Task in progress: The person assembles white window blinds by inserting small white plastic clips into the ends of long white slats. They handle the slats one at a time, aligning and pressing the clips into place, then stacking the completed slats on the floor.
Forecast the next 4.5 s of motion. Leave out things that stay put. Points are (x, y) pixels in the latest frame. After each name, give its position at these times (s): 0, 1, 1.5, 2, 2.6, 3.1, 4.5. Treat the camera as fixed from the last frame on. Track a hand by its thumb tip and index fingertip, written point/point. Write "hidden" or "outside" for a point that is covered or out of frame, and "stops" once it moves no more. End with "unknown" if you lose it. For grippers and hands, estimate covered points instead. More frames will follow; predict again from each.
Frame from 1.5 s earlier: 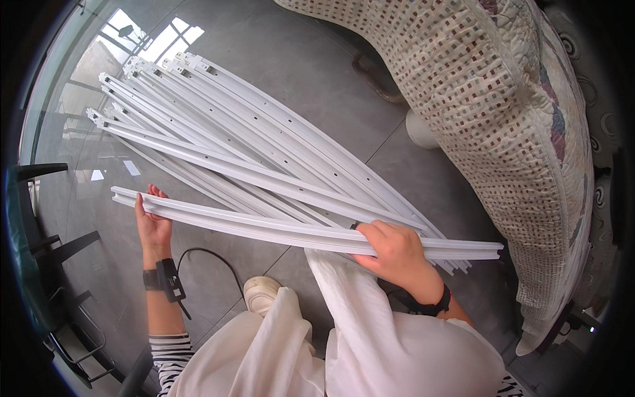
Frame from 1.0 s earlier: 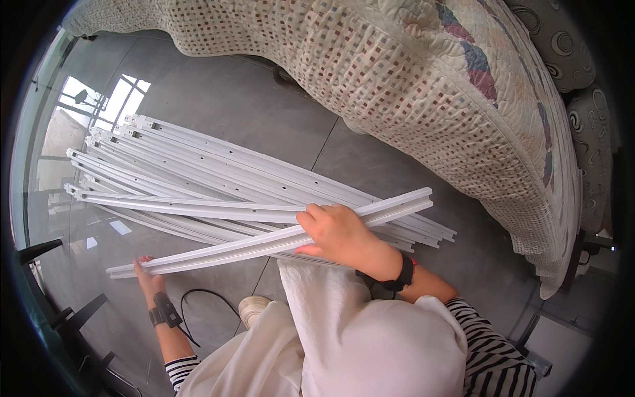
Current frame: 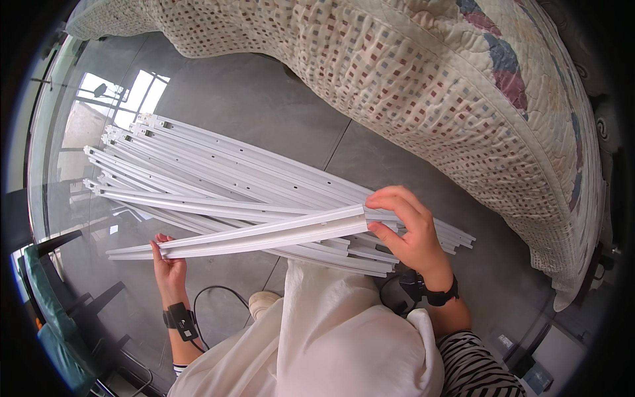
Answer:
long white slat: (193, 247) (154, 250) (158, 251) (182, 255) (179, 217) (175, 216) (174, 214)
thin brown strip: hidden (358, 216) (350, 226) hidden hidden (383, 237) (399, 237)
left hand: (151, 240)/(157, 235) (170, 239)/(177, 229) (183, 239)/(189, 232) (230, 245)/(237, 239) (223, 215)/(229, 204) (211, 210)/(219, 201) (209, 207)/(219, 200)
right hand: (372, 222)/(376, 207) (403, 206)/(405, 204) (376, 232)/(376, 216) (311, 251)/(316, 244) (314, 247)/(324, 231) (384, 239)/(386, 238) (364, 236)/(353, 232)

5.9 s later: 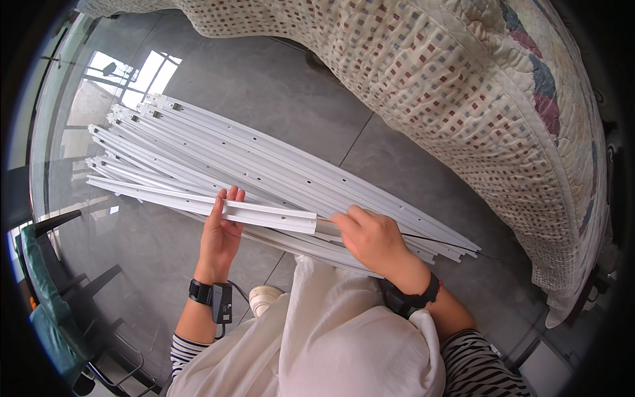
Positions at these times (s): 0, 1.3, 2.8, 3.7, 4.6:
long white slat: (179, 201) (177, 200) (177, 202) (177, 202) (171, 216)
thin brown strip: (417, 236) (405, 240) (410, 236) (410, 228) (404, 254)
left hand: (215, 197)/(225, 188) (212, 196)/(223, 188) (217, 192)/(225, 188) (216, 192)/(224, 188) (194, 206)/(201, 202)
right hand: (346, 230)/(343, 225) (338, 223)/(334, 221) (336, 214)/(333, 213) (335, 216)/(331, 216) (323, 242)/(318, 240)

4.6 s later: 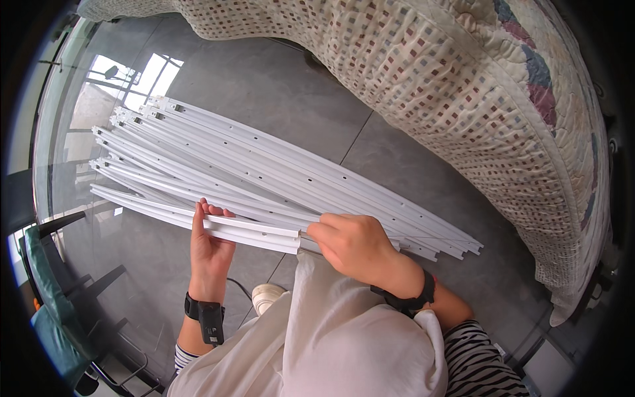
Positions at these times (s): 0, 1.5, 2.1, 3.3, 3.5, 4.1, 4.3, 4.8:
long white slat: (174, 215) (172, 215) (172, 218) (167, 221) (162, 223) stops
left hand: (197, 205)/(203, 201) (196, 206)/(205, 203) (198, 210)/(207, 213) (184, 209)/(193, 211) (172, 210)/(182, 211) (166, 210)/(175, 211) stops
right hand: (324, 239)/(318, 237) (322, 242)/(318, 241) (316, 245)/(313, 244) (310, 241)/(302, 238) stops

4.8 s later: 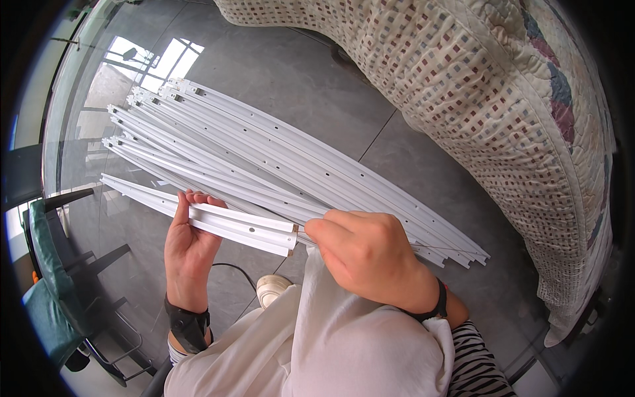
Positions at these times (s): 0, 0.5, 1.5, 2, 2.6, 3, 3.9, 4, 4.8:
thin brown strip: (422, 246) (423, 247) (421, 246) (421, 247) (419, 245) (428, 236) (439, 231) stops
left hand: (178, 192)/(188, 193) (179, 193)/(190, 195) (187, 192)/(195, 197) (188, 193)/(196, 196) (196, 193)/(205, 197) (199, 196)/(208, 200) (194, 194)/(203, 197) stops
right hand: (326, 239)/(319, 236) (331, 241)/(320, 237) (327, 238)/(322, 232) (320, 238)/(322, 234) (320, 231)/(327, 232) (329, 231)/(342, 229) (355, 274)/(358, 262) (357, 279)/(362, 269) (355, 234)/(347, 227)

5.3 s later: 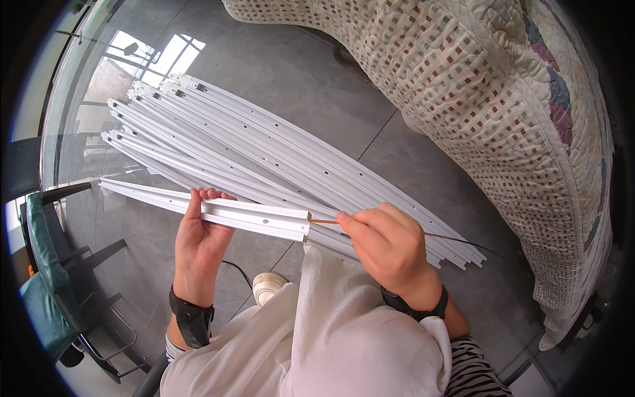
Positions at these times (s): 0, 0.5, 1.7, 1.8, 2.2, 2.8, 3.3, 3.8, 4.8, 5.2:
long white slat: (176, 202) (176, 202) (180, 206) (185, 207) (185, 204) (183, 205) (185, 204) (192, 208) (203, 197) (212, 206)
thin brown strip: (435, 235) (437, 242) (430, 239) (419, 245) (436, 247) (435, 248) (435, 249) (426, 250) (432, 250) (453, 253)
right hand: (351, 229)/(344, 215) (350, 233)/(344, 218) (340, 232)/(339, 229) (333, 235)/(333, 229) (359, 235)/(353, 227) (356, 232)/(350, 225) (357, 233)/(353, 227) (342, 237)/(339, 234) (363, 230)/(364, 229) (402, 234)/(401, 231)

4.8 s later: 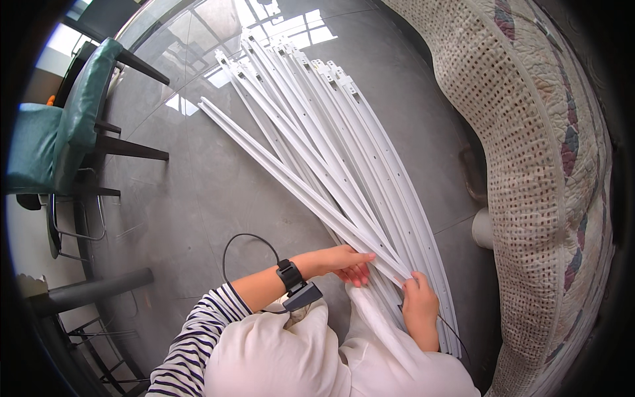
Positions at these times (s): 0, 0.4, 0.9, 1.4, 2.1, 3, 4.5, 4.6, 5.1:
long white slat: (293, 182) (295, 195) (237, 106) outside (303, 146) (315, 172) (317, 165) stops
thin brown strip: (446, 326) (456, 335) hidden hidden hidden (475, 303) (455, 305) (452, 306) (459, 310)
left hand: (375, 256)/(366, 276) (244, 141)/(249, 149) (137, 23)/(144, 30) unknown
right hand: (406, 288)/(407, 288) (426, 306)/(427, 303) (460, 306)/(461, 307) (449, 310)/(452, 308) (429, 278)/(431, 277) (427, 278)/(436, 277) (421, 263)/(423, 260) (416, 260)/(418, 260) (418, 270)/(422, 268)

